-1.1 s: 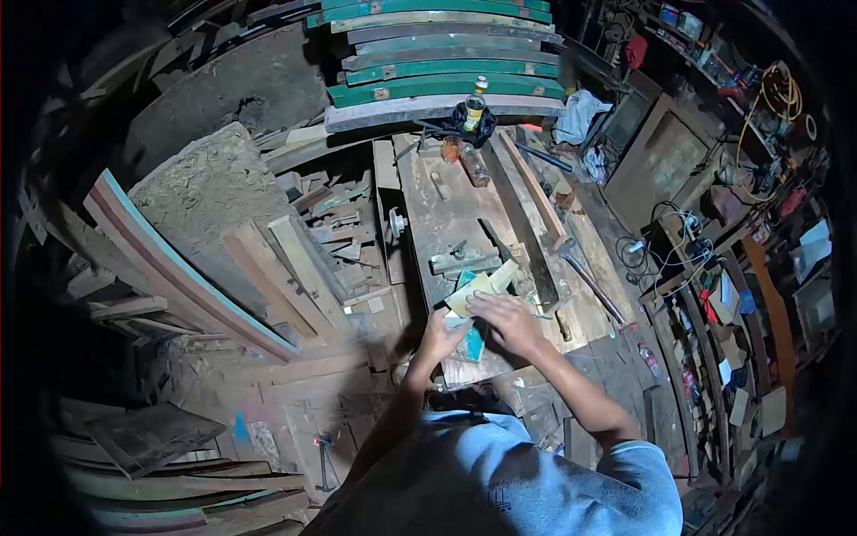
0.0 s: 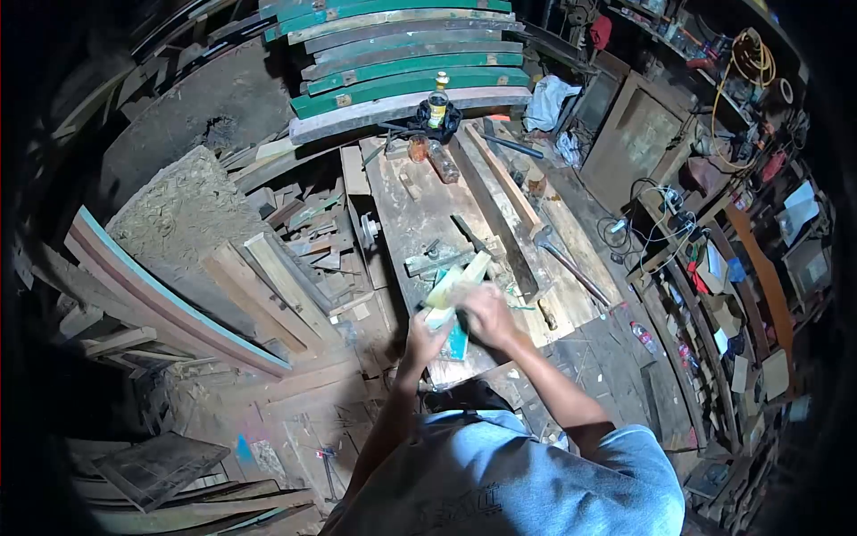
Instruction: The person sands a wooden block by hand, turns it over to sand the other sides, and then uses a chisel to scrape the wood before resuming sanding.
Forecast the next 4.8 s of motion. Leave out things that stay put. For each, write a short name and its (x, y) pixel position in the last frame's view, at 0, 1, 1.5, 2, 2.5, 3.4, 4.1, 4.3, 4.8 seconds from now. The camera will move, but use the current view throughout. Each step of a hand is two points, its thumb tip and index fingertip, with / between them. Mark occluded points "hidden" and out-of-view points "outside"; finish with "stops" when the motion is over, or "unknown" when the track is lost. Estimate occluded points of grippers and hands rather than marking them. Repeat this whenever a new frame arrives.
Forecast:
yellowish sandpaper sheet: (449, 289) (442, 290) (474, 238) (445, 312) (466, 243) (460, 275) (458, 262) (451, 272) (460, 259)
left hand: (452, 321)/(448, 306) (452, 317)/(446, 301) (457, 314)/(449, 311) (459, 311)/(447, 301) (464, 305)/(455, 297) stops
right hand: (467, 307)/(452, 301) (463, 305)/(448, 300) (484, 260)/(473, 252) (466, 309)/(454, 307) (478, 260)/(467, 253) (485, 288)/(469, 287) (483, 270)/(464, 269) (476, 285)/(458, 278) (482, 270)/(465, 267)

